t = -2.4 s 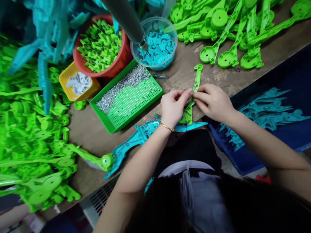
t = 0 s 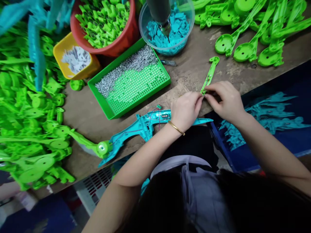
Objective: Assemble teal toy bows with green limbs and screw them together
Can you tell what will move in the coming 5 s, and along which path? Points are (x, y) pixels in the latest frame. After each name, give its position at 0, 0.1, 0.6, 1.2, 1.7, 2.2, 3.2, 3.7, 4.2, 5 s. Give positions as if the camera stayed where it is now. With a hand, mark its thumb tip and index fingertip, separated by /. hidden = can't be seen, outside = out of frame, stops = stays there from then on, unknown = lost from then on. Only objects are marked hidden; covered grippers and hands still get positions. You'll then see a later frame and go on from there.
green limb base half: (205, 87) (205, 87) (206, 86) (204, 86) (203, 83) (202, 79) (203, 80) (202, 81) (201, 83) (194, 86)
left hand: (203, 98)/(201, 98) (201, 98)/(200, 98) (199, 96)/(198, 98) (197, 100)/(197, 99) (198, 103)/(199, 99) (199, 103)/(200, 100) (194, 106)/(195, 102) (192, 107)/(193, 105) (184, 110)/(185, 109) (169, 114)/(175, 114)
right hand: (206, 96)/(202, 92) (206, 97)/(202, 93) (204, 99)/(200, 96) (202, 98)/(201, 98) (202, 94)/(202, 95) (204, 101)/(200, 98) (202, 102)/(197, 97) (200, 103)/(197, 101) (197, 102)/(197, 101) (182, 115)/(179, 111)

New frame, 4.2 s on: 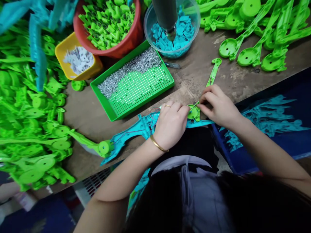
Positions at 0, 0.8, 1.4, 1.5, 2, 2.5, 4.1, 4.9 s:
teal toy bow body with wiring: (147, 124) (146, 125) (145, 124) (147, 125) (152, 128) (151, 128) (143, 129) (144, 127)
green limb base half: (207, 89) (201, 93) (200, 92) (200, 91) (200, 94) (194, 105) stops
left hand: (187, 114)/(188, 112) (172, 117)/(177, 116) (167, 116)/(175, 117) (168, 115)/(175, 117) (166, 123)/(172, 116) (153, 126)/(159, 122) (147, 138)/(148, 128) (204, 132)/(193, 112)
right hand: (200, 105)/(201, 105) (185, 118)/(182, 115) (184, 120)/(179, 118) (185, 120)/(179, 118) (182, 131)/(181, 120) (172, 119)/(171, 114) outside (219, 102)/(223, 94)

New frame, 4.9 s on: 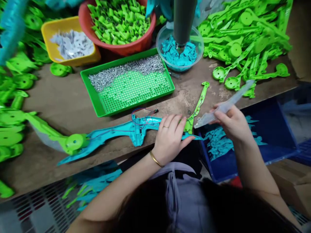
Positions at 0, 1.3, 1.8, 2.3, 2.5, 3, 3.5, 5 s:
translucent plastic blade insert: (225, 107) (200, 110) (205, 111) stops
green limb cover half: hidden hidden hidden hidden hidden (270, 74) (262, 59) (196, 95)
left hand: (196, 137)/(189, 119) (192, 140)/(193, 124) (192, 137)/(193, 125) (191, 136)/(194, 125) (187, 135)/(193, 124) (189, 135)/(193, 124) (193, 136)/(194, 125) (184, 118)/(175, 107)
right hand: (212, 113)/(214, 107) (204, 85)/(205, 82) (214, 83)/(214, 86) (255, 43)/(269, 24) (259, 28)/outside (277, 51)/(279, 53) (267, 44)/(269, 43) (216, 91)/(214, 90)

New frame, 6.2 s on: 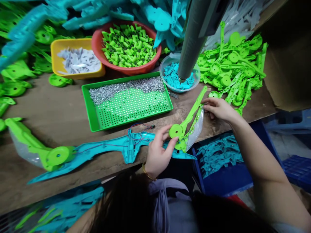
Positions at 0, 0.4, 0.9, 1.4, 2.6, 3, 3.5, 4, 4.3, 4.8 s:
green limb base half: (193, 126) (197, 135) (198, 134) (190, 143) (192, 139) (192, 139) (196, 136) (197, 136) (196, 136) (195, 138)
translucent plastic blade insert: (197, 129) (200, 138) (191, 149) stops
green limb cover half: (190, 115) (188, 115) (192, 117) (214, 127) (219, 131) (216, 135) (218, 139) (219, 146) (218, 141) (219, 149)
left hand: (177, 138)/(171, 126) (177, 139)/(170, 127) (181, 139)/(172, 126) (171, 149)/(174, 145) (186, 155)/(184, 144) (187, 156)/(184, 144) (186, 155)/(185, 144) stops
right hand: (203, 108)/(200, 104) (211, 120)/(212, 117) (220, 114)/(220, 108) (195, 146)/(195, 128) (200, 144)/(200, 128) (197, 149)/(196, 133) (202, 148)/(201, 136) (187, 163)/(189, 145) (185, 158)/(188, 144) (209, 156)/(201, 144)

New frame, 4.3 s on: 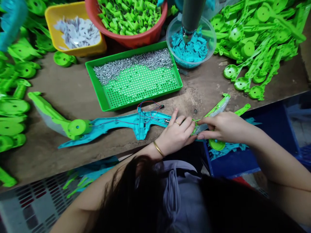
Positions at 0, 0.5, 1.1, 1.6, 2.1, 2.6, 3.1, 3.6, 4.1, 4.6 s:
teal toy bow body with wiring: (141, 121) (141, 121) (142, 122) (142, 121) (144, 120) (144, 120) (144, 114) (144, 113) (142, 113) (140, 113)
translucent plastic blade insert: (214, 115) (214, 115) (214, 115) (214, 115) (211, 121) (212, 120) (226, 113) (222, 117) (227, 114) (222, 118)
green limb cover half: (232, 122) (234, 128) (209, 114) (210, 114) (209, 116) (210, 115) (222, 110) (222, 109) (223, 111) (225, 111)
left hand: (196, 135)/(194, 124) (195, 136)/(194, 122) (185, 140)/(181, 124) (192, 143)/(187, 128) (191, 140)/(195, 130) (189, 139)/(193, 132) (215, 119)/(208, 121) (214, 122)/(205, 121) (209, 124)/(201, 125) (196, 125)/(194, 120)
right hand: (196, 137)/(198, 125) (225, 133)/(214, 123) (187, 134)/(184, 120) (188, 132)/(187, 116) (217, 112)/(212, 98) (225, 99)/(229, 96) (239, 94)/(247, 88) (221, 101)/(222, 103) (207, 121)/(210, 115) (201, 125)/(208, 113)

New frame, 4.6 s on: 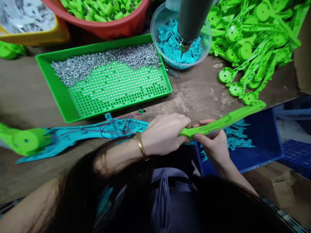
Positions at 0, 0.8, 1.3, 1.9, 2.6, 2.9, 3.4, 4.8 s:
teal toy bow body with wiring: (117, 128) (121, 126) (124, 133) (119, 141) stops
translucent plastic blade insert: (216, 132) (228, 126) (211, 129) (204, 127) stops
green limb cover half: (219, 123) (218, 121) (206, 122) (200, 124) stops
left hand: (187, 137)/(185, 131) (192, 141)/(190, 132) (193, 141)/(189, 133) (123, 131)/(120, 120) (120, 143)/(131, 134) (125, 141)/(133, 134) (118, 143)/(128, 133) (127, 142)/(134, 138)
right hand: (192, 138)/(201, 123) (181, 147)/(193, 134) (232, 90)/(223, 98) (145, 122)/(142, 117) (122, 127)/(124, 122) (126, 130)/(122, 127) (130, 134)/(133, 131) (140, 147)/(134, 141)

